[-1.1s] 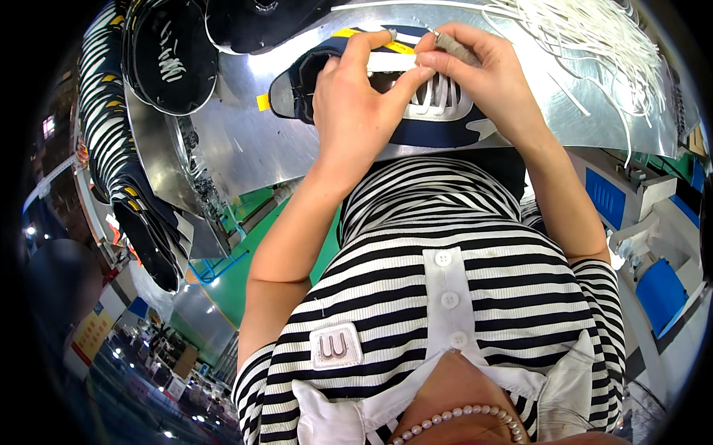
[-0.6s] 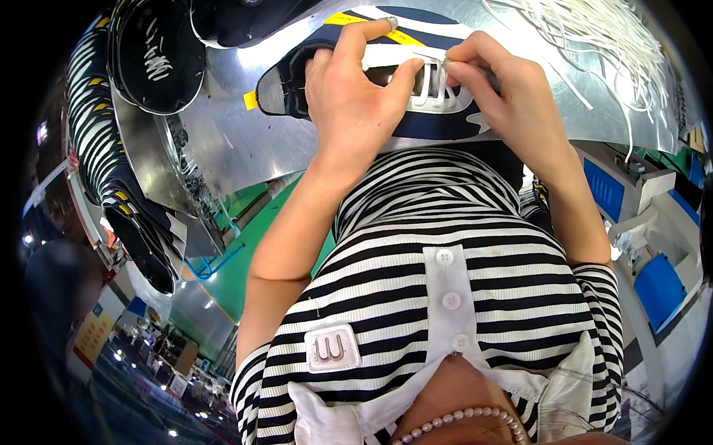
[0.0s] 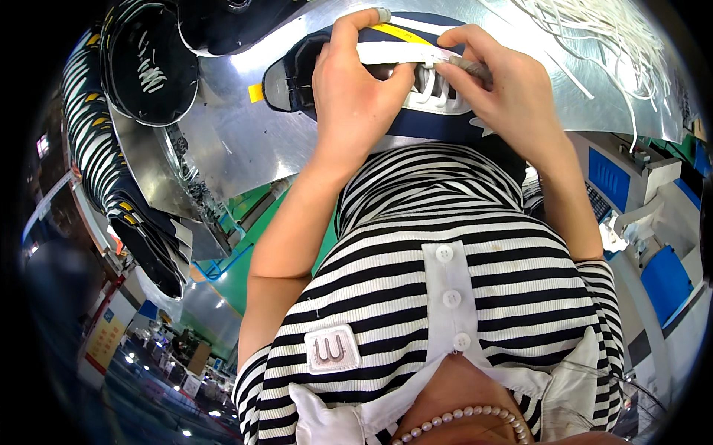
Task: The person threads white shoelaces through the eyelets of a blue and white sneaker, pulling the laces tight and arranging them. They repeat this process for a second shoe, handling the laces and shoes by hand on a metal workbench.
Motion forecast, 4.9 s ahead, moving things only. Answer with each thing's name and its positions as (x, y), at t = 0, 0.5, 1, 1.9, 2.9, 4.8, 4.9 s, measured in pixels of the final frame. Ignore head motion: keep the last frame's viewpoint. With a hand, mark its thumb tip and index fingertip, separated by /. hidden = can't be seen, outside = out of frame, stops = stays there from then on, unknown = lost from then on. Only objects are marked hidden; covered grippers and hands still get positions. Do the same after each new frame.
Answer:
navy and white sneaker upper: (396, 76) (404, 81) (409, 62) (403, 58) (403, 78) hidden hidden
white shoelace: (430, 82) (426, 87) (426, 91) (428, 45) (437, 71) hidden hidden
lacing hook with wrapped handle: (470, 68) (454, 77) (465, 176) (466, 61) (466, 34) hidden hidden
nested stack of laced sneaker uppers: (150, 58) (150, 58) (150, 58) (150, 58) (150, 58) outside (137, 3)
left hand: (413, 62)/(378, 23) (420, 67)/(393, 24) (407, 19)/(383, 5) (423, 85)/(398, 61) (406, 119)/(387, 103) outside outside
right hand: (445, 67)/(449, 47) (443, 75)/(424, 52) (430, 179)/(425, 169) (424, 58)/(429, 53) (439, 41)/(445, 32) unknown

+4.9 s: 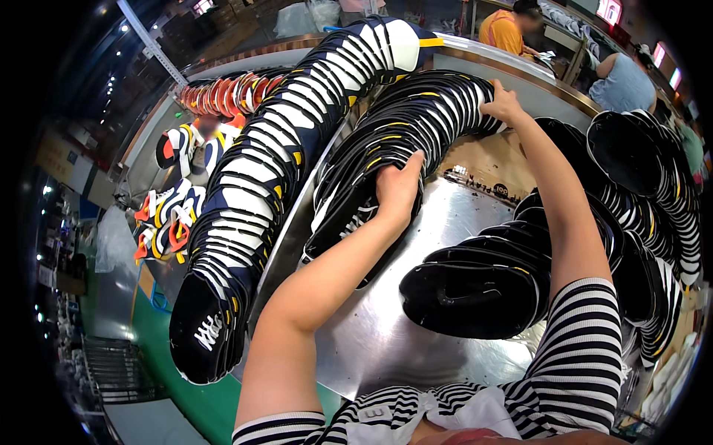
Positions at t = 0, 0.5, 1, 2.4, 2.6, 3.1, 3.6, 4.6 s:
lacing hook with wrapped handle: hidden (503, 392) (503, 392) (503, 392) (499, 386) (574, 423) outside (520, 408)
nested stack of laced sneaker uppers: (396, 136) (401, 146) (267, 58) (261, 156) stops
navy and white sneaker upper: hidden hidden hidden (481, 303) (460, 269) (463, 395) (459, 376) (480, 388)
left hand: (416, 153)/(404, 157) (414, 168)/(404, 151) (253, 73)/(253, 73) (473, 370)/(478, 329) (530, 302)/(518, 262) (455, 383)/(502, 348) (397, 375)/(395, 354) (498, 374)/(496, 373)
right hand: (481, 106)/(489, 82) (565, 100)/(565, 70) outside (528, 375)/(534, 364) (498, 400)/(507, 389) (564, 428)/(566, 410) outside (508, 406)/(503, 402)

